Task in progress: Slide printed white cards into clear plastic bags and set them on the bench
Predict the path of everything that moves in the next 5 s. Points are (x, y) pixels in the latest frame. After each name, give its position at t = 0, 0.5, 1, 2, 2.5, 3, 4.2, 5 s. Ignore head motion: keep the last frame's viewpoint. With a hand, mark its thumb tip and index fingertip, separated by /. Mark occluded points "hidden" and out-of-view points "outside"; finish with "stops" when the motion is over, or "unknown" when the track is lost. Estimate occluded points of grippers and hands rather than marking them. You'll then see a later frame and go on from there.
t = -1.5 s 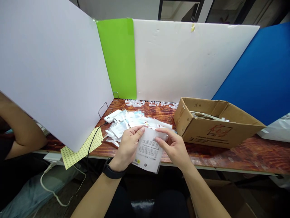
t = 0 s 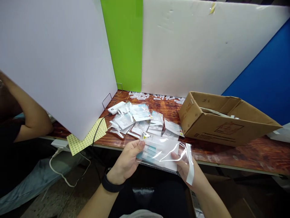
printed white card in clear bag: (159, 153) (160, 155) (160, 149) (162, 165) (152, 159) (165, 178) outside (161, 213)
left hand: (146, 141)/(150, 146) (141, 144)/(145, 144) (166, 167)/(180, 164) (158, 146)/(158, 138) (146, 136)/(143, 134) (154, 148)/(153, 143) (142, 192)/(146, 193) (146, 200)/(150, 194)
right hand: (174, 153)/(166, 146) (172, 157)/(170, 164) (171, 151)/(167, 155) (189, 124)/(185, 127) (212, 95)/(210, 100) (174, 152)/(166, 156) (174, 201)/(168, 197) (163, 196)/(167, 188)

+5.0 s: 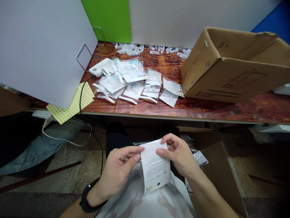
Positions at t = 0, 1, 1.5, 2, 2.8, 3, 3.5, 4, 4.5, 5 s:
printed white card in clear bag: (155, 165) (145, 160) (172, 74) (171, 71) (168, 66) stops
printed white card in clear bag: (154, 78) (154, 78) (154, 78) (152, 82) (154, 104) (151, 111) (155, 104) (158, 101) (141, 107) (156, 113)
left hand: (141, 156)/(144, 151) (135, 143)/(135, 139) (114, 134)/(123, 128) unknown
right hand: (157, 151)/(162, 144) (164, 149)/(158, 141) (174, 86)/(167, 80) (163, 46)/(158, 51) (176, 78)/(169, 68) (168, 88)/(161, 82) (162, 68)/(152, 66) (178, 57)/(170, 69) (244, 18)/(241, 19) (172, 88)/(160, 96)

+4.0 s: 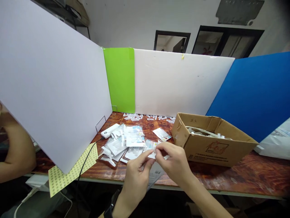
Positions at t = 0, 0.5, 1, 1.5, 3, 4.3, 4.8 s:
printed white card in clear bag: (155, 170) (141, 175) (153, 184) outside outside (163, 142) (163, 142)
printed white card in clear bag: hidden (150, 150) (150, 150) (150, 150) (150, 150) (150, 154) (154, 172)
left hand: (152, 158)/(154, 151) (138, 153)/(134, 152) (144, 157)/(142, 156) (139, 202)/(140, 199) outside (111, 201)/(114, 191) (151, 154)/(156, 153)
right hand: (161, 145)/(158, 150) (193, 117)/(193, 116) (161, 163)/(155, 167) (159, 203)/(152, 199) outside (156, 155)/(154, 153) (162, 155)/(160, 148)

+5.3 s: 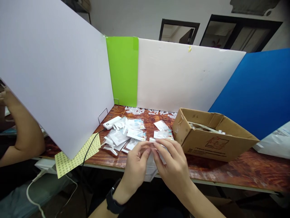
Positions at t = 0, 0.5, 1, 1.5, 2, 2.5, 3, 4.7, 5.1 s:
printed white card in clear bag: (151, 165) (156, 164) (143, 170) (146, 172) (153, 216) outside outside (151, 127) (151, 127)
printed white card in clear bag: (136, 134) (136, 134) (136, 134) (136, 134) (136, 134) (136, 134) (136, 134) (138, 135) (147, 164)
left hand: (151, 147)/(153, 143) (153, 157)/(158, 147) (141, 147)/(140, 144) (140, 146)/(139, 146) (144, 180)/(145, 170) outside outside unknown
right hand: (157, 150)/(154, 145) (160, 149)/(157, 152) (206, 114)/(199, 115) (189, 120)/(184, 122) (163, 181)/(155, 178) outside outside (141, 137)/(138, 135) (154, 155)/(149, 141)

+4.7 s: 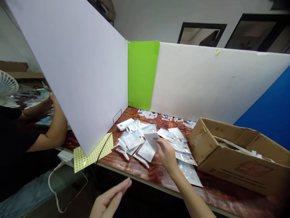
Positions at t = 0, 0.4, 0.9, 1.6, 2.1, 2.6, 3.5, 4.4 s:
printed white card in clear bag: (153, 140) (168, 181) (165, 195) (166, 187) (171, 183) (160, 200) outside outside
right hand: (157, 144)/(153, 141) (176, 171)/(170, 153) (175, 182)/(171, 167) (174, 176)/(168, 166) (178, 173)/(172, 177) (229, 122)/(227, 123) outside/(175, 215) outside

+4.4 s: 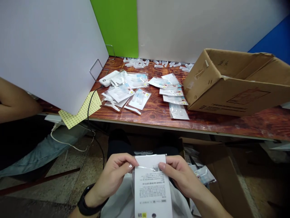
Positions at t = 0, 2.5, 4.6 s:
printed white card in clear bag: (152, 186) (159, 76) (159, 76)
printed white card in clear bag: (140, 99) (136, 97) (143, 126)
right hand: (159, 164)/(150, 167) (142, 96)/(137, 97) (275, 17)/(250, 32)

